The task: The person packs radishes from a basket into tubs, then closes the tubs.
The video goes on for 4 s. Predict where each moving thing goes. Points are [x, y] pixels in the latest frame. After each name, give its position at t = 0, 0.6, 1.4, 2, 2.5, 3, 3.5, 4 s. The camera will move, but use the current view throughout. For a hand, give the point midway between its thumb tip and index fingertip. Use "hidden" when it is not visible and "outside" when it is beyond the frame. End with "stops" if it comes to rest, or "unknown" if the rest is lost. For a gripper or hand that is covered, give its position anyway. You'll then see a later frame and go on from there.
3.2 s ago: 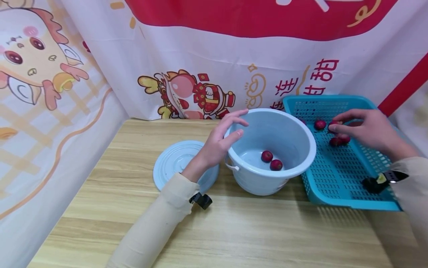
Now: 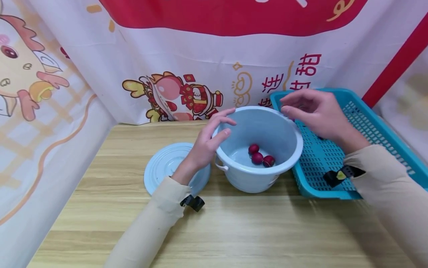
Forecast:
red radish: [322, 135] [322, 135] [322, 135] [322, 136] [319, 132] [314, 114] [294, 114] [300, 102]
right hand: [279, 105] [317, 114] [319, 132] [317, 136] [315, 131] [308, 115] [289, 113] [295, 104]

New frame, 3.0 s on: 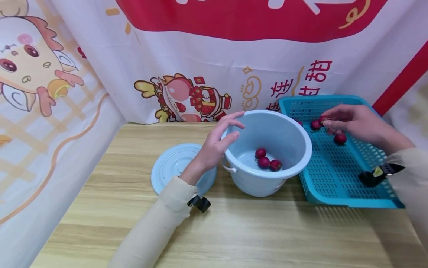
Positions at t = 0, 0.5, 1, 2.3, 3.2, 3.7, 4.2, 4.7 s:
red radish: [324, 120] [304, 119] [310, 107] [266, 132] stops
right hand: [317, 121] [298, 118] [305, 109] [261, 135] stops

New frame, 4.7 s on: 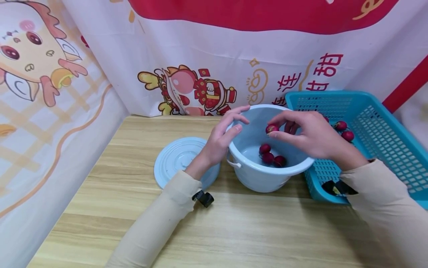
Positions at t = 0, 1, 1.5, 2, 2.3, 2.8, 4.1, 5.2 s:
red radish: [272, 130] [264, 164] stops
red radish: [347, 136] [347, 136] [347, 136] [347, 136] [347, 136] [347, 136] [335, 135] [329, 96]
right hand: [266, 130] [274, 126] [320, 104] [330, 119] [331, 124] [333, 132] [333, 134] [324, 96]

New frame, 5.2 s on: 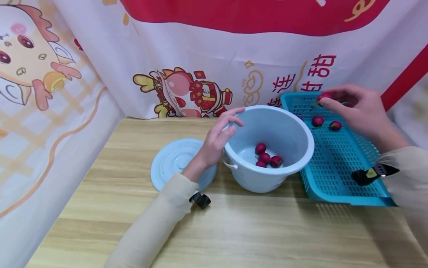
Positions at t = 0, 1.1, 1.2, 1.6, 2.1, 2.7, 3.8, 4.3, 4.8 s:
red radish: [324, 98] [268, 128] [268, 128] [248, 160] stops
right hand: [318, 97] [259, 129] [259, 129] [259, 131] [259, 132] [265, 123] [293, 115] [312, 111] [327, 115]

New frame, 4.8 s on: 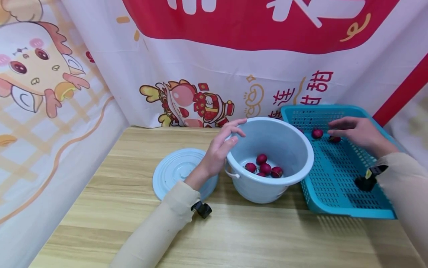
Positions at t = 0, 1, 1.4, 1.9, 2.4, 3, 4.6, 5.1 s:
red radish: [334, 138] [330, 140] [322, 141] [321, 143] [315, 128] [283, 120] [268, 133] [267, 134]
right hand: [326, 126] [328, 141] [319, 141] [316, 141] [309, 126] [282, 117] [265, 131] [263, 131]

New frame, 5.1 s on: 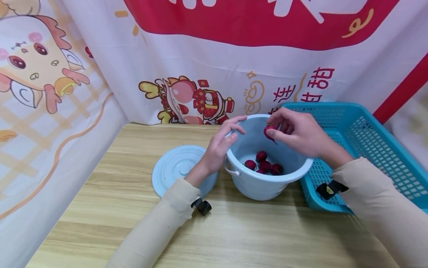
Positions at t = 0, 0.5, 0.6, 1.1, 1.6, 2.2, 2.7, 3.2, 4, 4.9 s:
right hand: [264, 128] [265, 128] [265, 129] [269, 129] [299, 109] [315, 122] [310, 127] [309, 131] stops

